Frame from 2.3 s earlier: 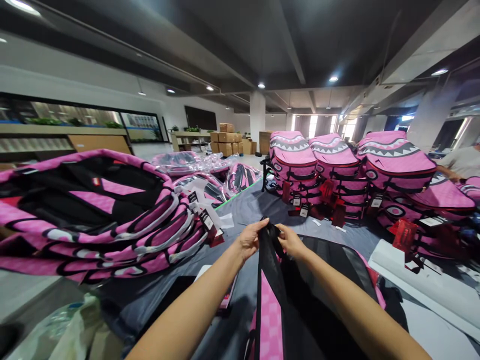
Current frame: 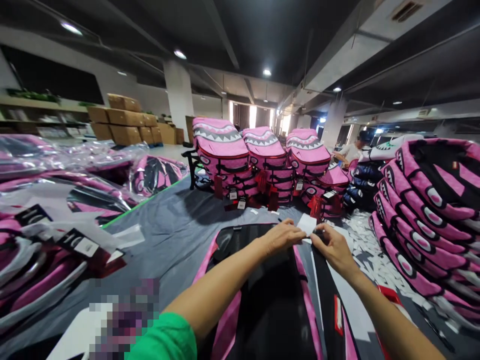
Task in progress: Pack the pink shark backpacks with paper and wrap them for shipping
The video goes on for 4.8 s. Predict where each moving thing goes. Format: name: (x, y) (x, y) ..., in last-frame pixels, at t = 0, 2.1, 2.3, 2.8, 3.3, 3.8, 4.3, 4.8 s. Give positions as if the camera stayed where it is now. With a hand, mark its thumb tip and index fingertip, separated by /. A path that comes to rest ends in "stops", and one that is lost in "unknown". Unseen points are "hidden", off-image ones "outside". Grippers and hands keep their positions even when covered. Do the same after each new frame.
pink shark backpack: (259, 295) (250, 304) (247, 293) (246, 302) (251, 322) (252, 297) (255, 279) (251, 283)
left hand: (301, 242)/(302, 244) (226, 262)/(224, 266) (232, 231)/(226, 227) (238, 252)/(239, 241) (251, 249)/(243, 243) (256, 256)/(252, 243) (259, 254)/(253, 240) unknown
right hand: (310, 234)/(313, 234) (254, 238)/(267, 225) (256, 238)/(269, 228) (260, 251)/(267, 240) (259, 251)/(266, 242) (271, 234)/(266, 227) (231, 231)/(230, 227) (237, 267)/(224, 263)

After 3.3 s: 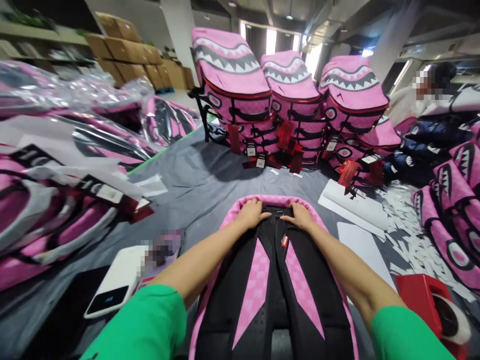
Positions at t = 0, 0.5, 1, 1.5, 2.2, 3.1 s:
pink shark backpack: (271, 280) (271, 259) (271, 244) (267, 253) (269, 264) (265, 285)
left hand: (272, 214)/(263, 207) (278, 223)/(272, 208) (281, 222)/(274, 205) unknown
right hand: (280, 217)/(287, 208) (294, 201)/(288, 193) (250, 193)/(248, 188) (258, 233)/(244, 226) (273, 239)/(266, 229) (259, 295)/(254, 287)

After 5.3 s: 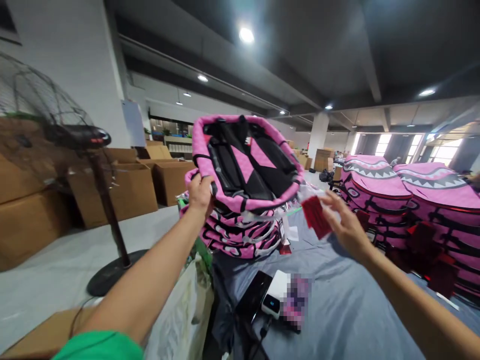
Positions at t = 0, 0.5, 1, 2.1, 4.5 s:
pink shark backpack: (246, 163) (226, 183) (218, 184) stops
pink shark backpack: (373, 178) (373, 178) (373, 178) (405, 206) outside
left hand: (216, 179)/(213, 181) (206, 194)/(213, 200) (278, 241)/(279, 231) (371, 318)/(361, 294) (474, 318)/(452, 313)

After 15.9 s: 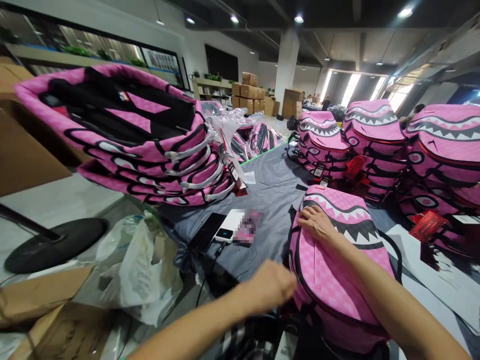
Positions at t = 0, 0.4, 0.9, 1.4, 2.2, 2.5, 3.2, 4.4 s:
pink shark backpack: (341, 260) (340, 251) (348, 263) (343, 260) (345, 261) (346, 258) (331, 252) (340, 250)
left hand: (303, 291)/(292, 295) (367, 333)/(356, 348) outside (359, 309)/(358, 344) (312, 252)/(308, 252) (309, 273)/(307, 274) outside/(383, 353) (367, 352)/(359, 351)
right hand: (300, 223)/(298, 225) (338, 269)/(324, 258) (376, 339)/(369, 327) (412, 292)/(406, 295) (338, 326)/(330, 320) (344, 320)/(336, 316) (381, 346)/(380, 330) (325, 332)/(317, 344)

